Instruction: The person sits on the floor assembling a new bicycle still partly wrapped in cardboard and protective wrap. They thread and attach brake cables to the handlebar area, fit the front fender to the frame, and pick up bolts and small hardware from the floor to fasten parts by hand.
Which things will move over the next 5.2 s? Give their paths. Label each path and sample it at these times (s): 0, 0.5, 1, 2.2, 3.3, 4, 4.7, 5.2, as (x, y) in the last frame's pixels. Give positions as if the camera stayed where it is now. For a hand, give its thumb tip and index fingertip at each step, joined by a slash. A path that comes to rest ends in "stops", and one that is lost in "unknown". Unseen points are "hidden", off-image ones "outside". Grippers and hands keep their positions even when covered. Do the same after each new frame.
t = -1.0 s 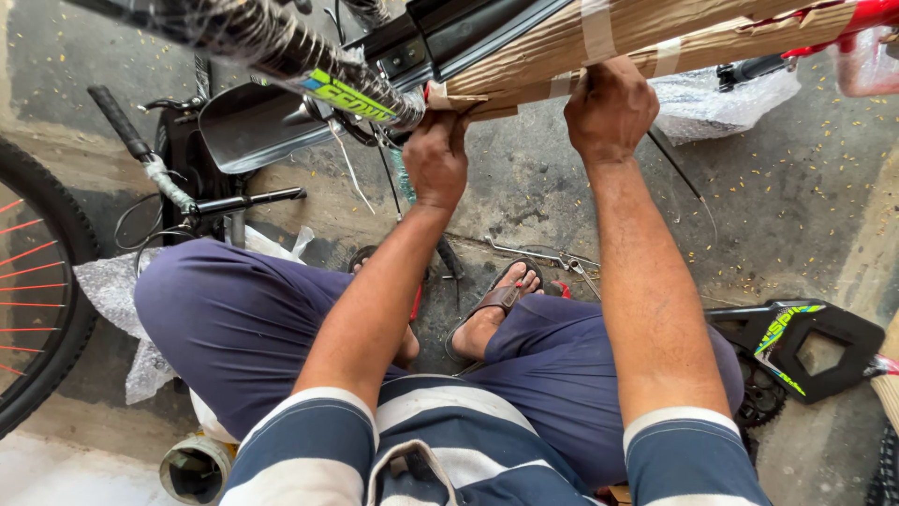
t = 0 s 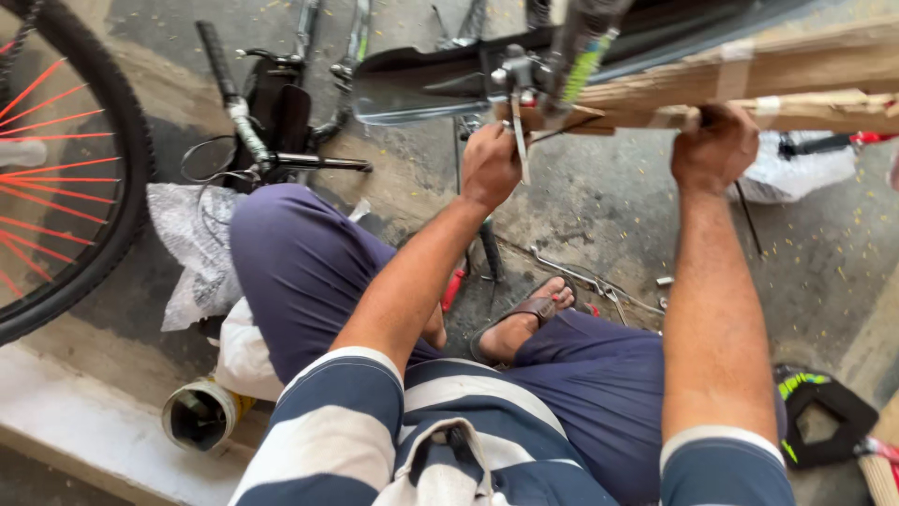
cardboard-wrapped red bicycle frame with fork and fender: (716, 77) (794, 108) (806, 143) (712, 73) (726, 73) (705, 83) (706, 65) (659, 59)
black brake cable: (744, 211) hidden hidden (765, 186) outside outside outside hidden
left hand: (529, 138)/(525, 131) (452, 92)/(443, 97) (474, 91)/(467, 89) (623, 209)/(629, 194) (795, 126)/(801, 116) (773, 146)/(778, 119) (817, 146)/(851, 92) (834, 91)/(814, 96)
right hand: (696, 114)/(696, 110) (730, 119)/(737, 113) (763, 133)/(778, 128) (705, 122)/(710, 92) outside/(880, 124) (883, 126)/(865, 126) outside outside

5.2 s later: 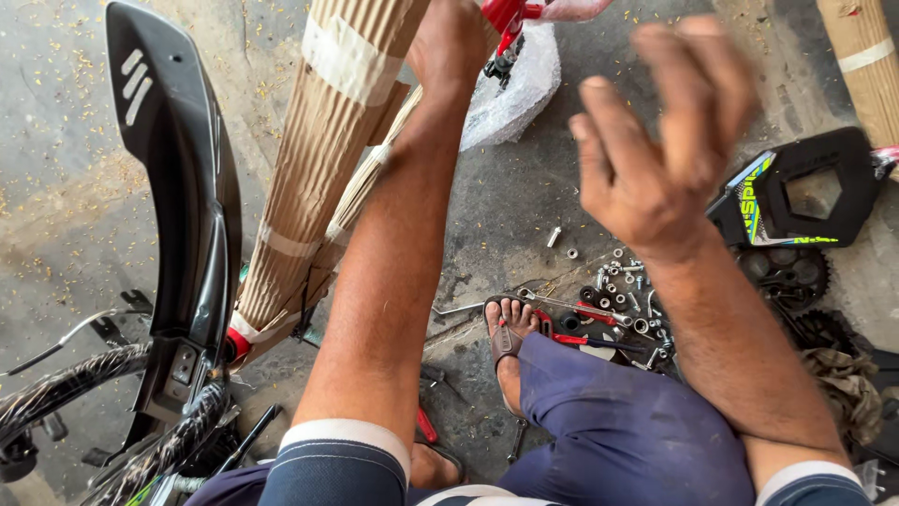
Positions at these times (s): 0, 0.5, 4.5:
cardboard-wrapped red bicycle frame with fork and fender: (330, 134) hidden (213, 87)
right hand: (578, 121)/(592, 81) (533, 164)/(539, 130) (589, 375)/(595, 362)

